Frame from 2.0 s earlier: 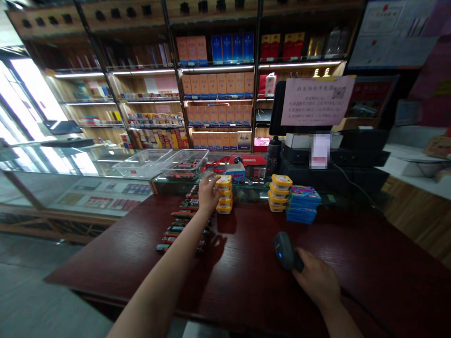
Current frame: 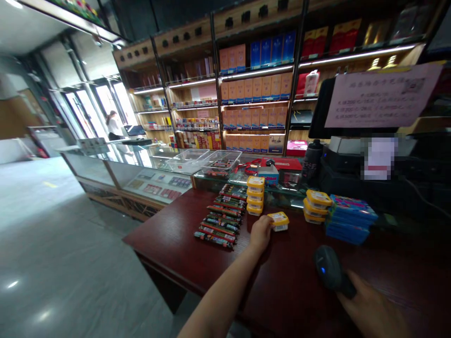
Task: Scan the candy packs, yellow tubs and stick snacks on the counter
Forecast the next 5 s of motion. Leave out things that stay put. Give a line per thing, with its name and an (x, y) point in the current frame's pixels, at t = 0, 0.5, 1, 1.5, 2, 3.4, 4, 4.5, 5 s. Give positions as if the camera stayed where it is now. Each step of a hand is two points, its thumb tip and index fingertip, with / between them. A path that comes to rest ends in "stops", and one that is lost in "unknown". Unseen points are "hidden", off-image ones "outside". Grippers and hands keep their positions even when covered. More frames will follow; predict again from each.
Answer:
black barcode scanner: (331, 269) (328, 267) (326, 264) (328, 264) (329, 265) (330, 265) (321, 264) (317, 266) (326, 259)
yellow tub: (278, 222) (277, 217) (278, 218) (275, 213) (274, 207) stops
yellow tub: (319, 200) (319, 200) (319, 200) (319, 200) (319, 200) (303, 200) (275, 220) stops
left hand: (271, 226)/(274, 223) (270, 221)/(271, 219) (270, 222)/(273, 220) (267, 218)/(271, 217) (279, 225)/(283, 213) (294, 203)/(299, 203) (267, 222)/(268, 221) stops
right hand: (340, 283)/(337, 278) (325, 282)/(322, 269) (333, 279)/(330, 269) (341, 279)/(336, 267) (344, 280)/(337, 270) (346, 282)/(340, 272) (323, 279)/(321, 267) (316, 282)/(314, 267) (332, 275)/(330, 265)

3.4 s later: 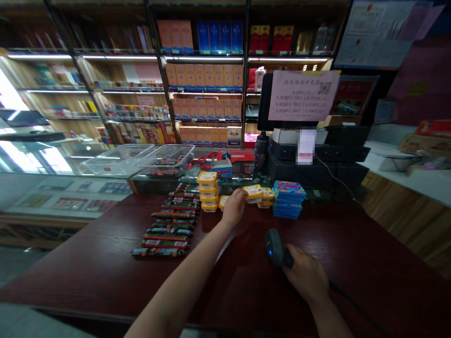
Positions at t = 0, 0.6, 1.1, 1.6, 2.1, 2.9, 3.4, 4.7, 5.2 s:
black barcode scanner: (276, 249) (268, 252) (264, 256) (272, 245) (274, 247) (274, 249) (277, 245) (273, 247) (268, 257)
yellow tub: (253, 193) (228, 219) (228, 218) (228, 219) (228, 199) stops
yellow tub: (267, 194) (267, 194) (267, 194) (267, 194) (267, 194) (267, 194) (267, 194) (234, 218) (234, 219)
left hand: (245, 198)/(249, 197) (222, 222)/(222, 220) (222, 223)/(222, 222) (222, 224)/(223, 221) (222, 207)/(226, 206) (225, 203)/(228, 202) (253, 206)/(257, 199) (230, 225)/(230, 223) (230, 226)/(231, 226)
right hand: (288, 260)/(284, 252) (270, 265)/(268, 254) (263, 272)/(262, 258) (277, 258)/(276, 249) (285, 258)/(280, 248) (285, 260)/(280, 249) (288, 256)/(284, 249) (280, 260)/(277, 250) (269, 274)/(267, 260)

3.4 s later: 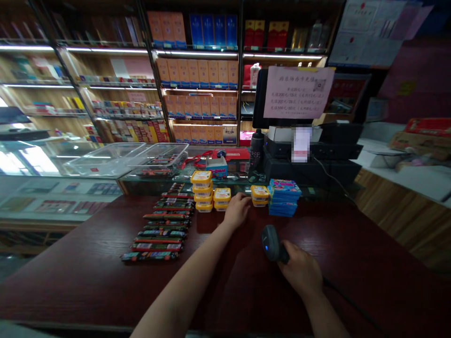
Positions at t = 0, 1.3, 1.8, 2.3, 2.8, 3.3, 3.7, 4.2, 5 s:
black barcode scanner: (273, 244) (269, 246) (264, 258) (272, 247) (274, 256) (273, 256) (274, 256) stops
yellow tub: (260, 192) (229, 218) (229, 220) (230, 221) (228, 215) (223, 188) stops
yellow tub: (259, 202) (259, 202) (259, 202) (259, 202) (259, 202) (259, 202) (259, 202) (259, 202) (253, 209)
left hand: (248, 206)/(252, 199) (225, 225)/(225, 223) (225, 227)/(226, 226) (224, 228)/(226, 225) (221, 224)/(223, 221) (217, 193)/(221, 191) (216, 194)/(220, 192) (251, 208)/(254, 204) (246, 217)/(248, 212)
right hand: (283, 255)/(280, 248) (276, 260)/(273, 250) (265, 276)/(263, 260) (283, 262)/(278, 250) (289, 270)/(281, 255) (289, 268)/(279, 255) (288, 268)/(280, 255) (289, 265)/(281, 254) (290, 263)/(283, 253)

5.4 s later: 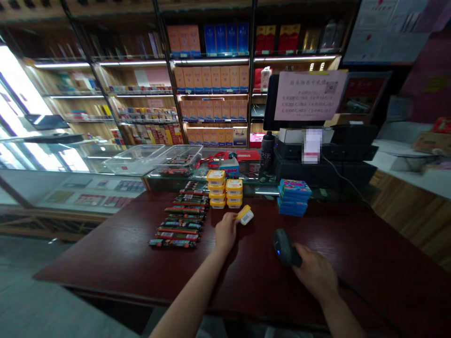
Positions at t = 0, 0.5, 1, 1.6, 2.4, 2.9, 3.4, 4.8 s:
yellow tub: (245, 215) (240, 213) (241, 213) (243, 205) (233, 177) stops
blue candy pack: (295, 187) (295, 187) (295, 187) (295, 187) (295, 187) (295, 187) (297, 185) (235, 211)
left hand: (237, 220)/(237, 217) (233, 220)/(234, 217) (234, 220)/(235, 218) (232, 212)/(238, 208) (228, 181)/(230, 181) (242, 190)/(246, 182) (289, 192)/(293, 186) (243, 220)/(237, 214)
right hand: (298, 260)/(292, 250) (281, 264)/(277, 250) (282, 266)/(278, 253) (298, 261)/(291, 249) (299, 261)/(290, 251) (299, 260)/(293, 249) (300, 259)/(294, 248) (299, 258)/(297, 249)

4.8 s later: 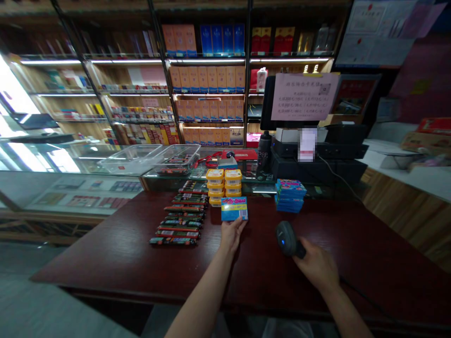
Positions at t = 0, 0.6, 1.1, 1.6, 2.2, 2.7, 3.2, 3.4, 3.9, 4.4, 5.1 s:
blue candy pack: (234, 208) (235, 210) (235, 210) (236, 211) (235, 212) (228, 214) (223, 214) stops
blue candy pack: (291, 186) (291, 186) (291, 186) (291, 186) (291, 186) (291, 186) (291, 186) (291, 186) (296, 182) (275, 187) (228, 210)
left hand: (242, 217)/(236, 211) (241, 218)/(235, 212) (241, 219)/(235, 212) (241, 218)/(236, 213) (229, 215)/(233, 212) (225, 221)/(228, 217) (243, 217)/(247, 207) (265, 207)/(268, 197) (288, 190)/(295, 185) (275, 195)/(279, 191) (236, 217)/(230, 211)
right hand: (296, 251)/(294, 243) (280, 255)/(286, 258) (280, 253)/(282, 250) (297, 251)/(294, 239) (297, 251)/(294, 244) (297, 252)/(294, 243) (297, 253)/(292, 243) stops

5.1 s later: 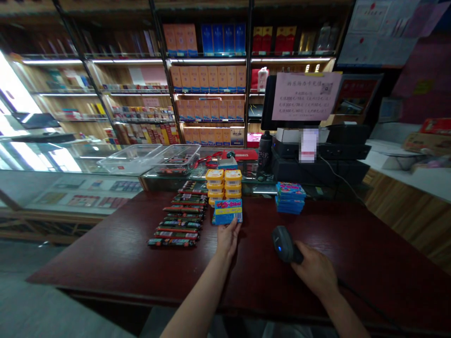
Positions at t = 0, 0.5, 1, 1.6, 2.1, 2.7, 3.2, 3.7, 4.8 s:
black barcode scanner: (285, 245) (277, 244) (279, 244) (297, 251) (299, 249) (299, 247) (297, 245) stops
blue candy pack: (290, 190) (290, 190) (290, 190) (290, 190) (290, 190) (290, 190) (290, 190) (300, 186) (251, 214)
left hand: (236, 218)/(230, 212) (233, 219)/(227, 210) (234, 220)/(227, 212) (227, 211)/(225, 207) (225, 221)/(229, 214) (223, 221)/(226, 214) (259, 209)/(263, 204) (295, 191)/(295, 193) (252, 224)/(246, 216)
right hand: (296, 256)/(291, 246) (270, 259)/(275, 260) (280, 258)/(279, 249) (313, 260)/(304, 247) (312, 258)/(306, 246) (312, 257)/(306, 245) (311, 256)/(304, 247) (310, 256)/(302, 245) (307, 256)/(302, 247)

